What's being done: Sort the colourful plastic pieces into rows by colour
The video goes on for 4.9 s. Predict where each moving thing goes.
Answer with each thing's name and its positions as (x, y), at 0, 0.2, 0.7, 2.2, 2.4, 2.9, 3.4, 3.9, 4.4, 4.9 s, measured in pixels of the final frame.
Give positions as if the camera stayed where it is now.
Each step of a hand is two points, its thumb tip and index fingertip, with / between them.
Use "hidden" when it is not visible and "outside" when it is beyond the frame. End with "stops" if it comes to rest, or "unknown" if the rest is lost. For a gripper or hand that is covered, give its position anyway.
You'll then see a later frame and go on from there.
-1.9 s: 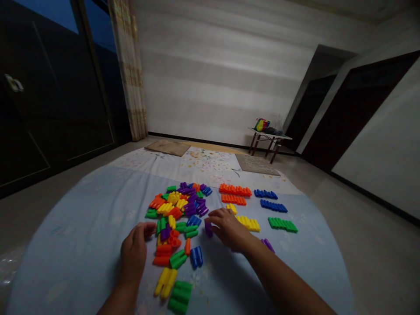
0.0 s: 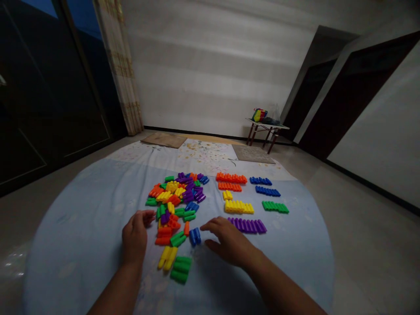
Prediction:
green three-tube plastic piece: (181, 269) (181, 269) (181, 269) (181, 269) (181, 269) (181, 269) (181, 269) (181, 269) (181, 269) (191, 259)
left hand: (142, 214)/(152, 214) (140, 214)/(152, 215) (144, 215)/(153, 214) (222, 208)/(219, 210) (223, 203)/(220, 203) (222, 199)/(223, 202) (171, 183)/(174, 183) (133, 202)/(137, 197) (136, 206)/(141, 202) (137, 206)/(142, 203)
right hand: (209, 244)/(200, 232) (195, 253)/(185, 242) (242, 221)/(241, 214) (257, 214)/(257, 205) (252, 208)/(251, 202) (247, 208)/(246, 203) (237, 191)/(236, 196) (231, 190)/(230, 196) (186, 259)/(180, 247) (185, 285)/(189, 252)

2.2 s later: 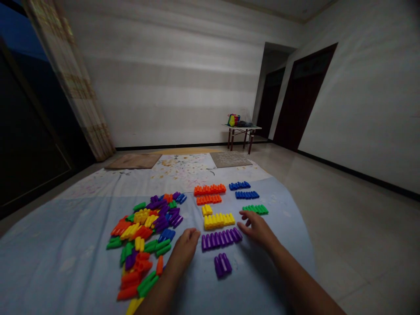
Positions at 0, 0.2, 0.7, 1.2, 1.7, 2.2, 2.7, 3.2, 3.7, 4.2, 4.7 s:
green three-tube plastic piece: outside outside outside outside outside outside (166, 309) (171, 293) (253, 216) (255, 222) (255, 224)
left hand: (199, 229)/(199, 232) (201, 223)/(200, 223) (200, 219)/(203, 220) (132, 218)/(139, 215) (85, 254)/(92, 245) (91, 257)/(100, 250) stops
right hand: (238, 225)/(238, 215) (234, 219)/(233, 212) (229, 220)/(228, 215) (216, 204)/(216, 210) (210, 205)/(210, 212) outside/(147, 300) outside/(164, 298) (171, 314)/(163, 285) (256, 223)/(250, 212) (255, 227)/(253, 217) (196, 265)/(181, 257)

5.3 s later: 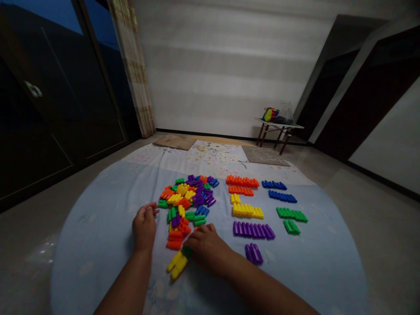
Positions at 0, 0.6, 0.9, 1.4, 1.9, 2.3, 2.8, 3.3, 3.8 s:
green two-tube plastic piece: (187, 251) (203, 248) (209, 240) (283, 207) (283, 209) stops
yellow plastic piece: (177, 264) (177, 264) (177, 264) (177, 264) (177, 264) (177, 264) (182, 254) (197, 251) (251, 206)
right hand: (191, 254)/(184, 249) (201, 257)/(200, 244) (209, 252)/(201, 235) (285, 213)/(273, 197) (291, 216)/(277, 201) (253, 217)/(242, 206) (189, 262)/(177, 251) (206, 257)/(190, 242) (252, 214)/(244, 197)

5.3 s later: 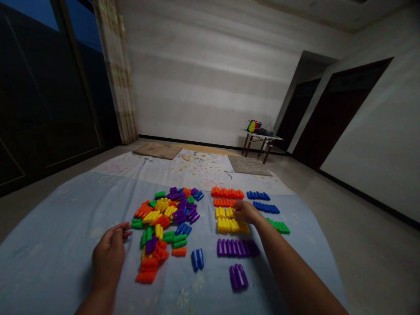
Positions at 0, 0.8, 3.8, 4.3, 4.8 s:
green two-tube plastic piece: (180, 241) (180, 241) (282, 223) (280, 227) (280, 227)
orange plastic piece: (161, 249) (161, 249) (161, 249) (161, 249) (178, 251)
left hand: (121, 229)/(128, 225) (121, 229)/(127, 226) (123, 229)/(128, 225) (143, 231)/(144, 227) (171, 234)/(171, 229)
right hand: (237, 214)/(233, 210) (239, 229)/(232, 218) (281, 227)/(270, 210) (235, 232)/(228, 227) (236, 238)/(229, 233)

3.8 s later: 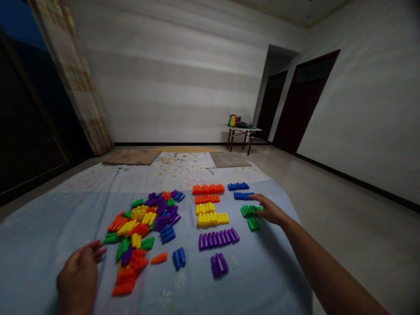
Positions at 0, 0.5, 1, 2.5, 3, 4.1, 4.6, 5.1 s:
orange plastic piece: (138, 258) (138, 258) (158, 257) (182, 235) (185, 233) (199, 191) stops
orange plastic piece: (125, 282) (125, 282) (125, 282) (125, 282) (125, 282) (125, 282) (125, 282) (138, 284)
left hand: (94, 249)/(100, 244) (116, 246)/(120, 242) (149, 242)/(150, 237) (112, 242)/(119, 238) (113, 240)/(119, 238) stops
right hand: (258, 212)/(247, 199) (213, 226)/(207, 222) (216, 231)/(209, 229) (184, 242)/(179, 230) (187, 238)/(181, 225) (203, 192)/(199, 184) (182, 210)/(178, 202) (147, 294)/(135, 279)

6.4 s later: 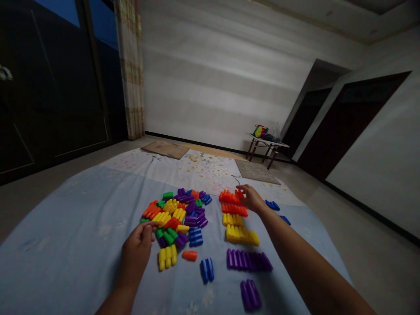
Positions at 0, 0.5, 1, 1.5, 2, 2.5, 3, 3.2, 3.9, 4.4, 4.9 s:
blue two-tube plastic piece: (207, 270) (207, 270) (207, 270) (208, 269) (204, 279) (227, 252) (209, 291) (207, 294) (272, 212) (265, 213) (266, 214)
right hand: (242, 200)/(235, 188) (240, 200)/(232, 190) (234, 207)/(228, 201) (212, 285)/(200, 260) (209, 291)/(197, 272) (228, 271)/(224, 246) outside/(204, 276) (215, 313)/(200, 289) (274, 218)/(268, 205) (271, 217)/(265, 206) (294, 223)/(288, 214)

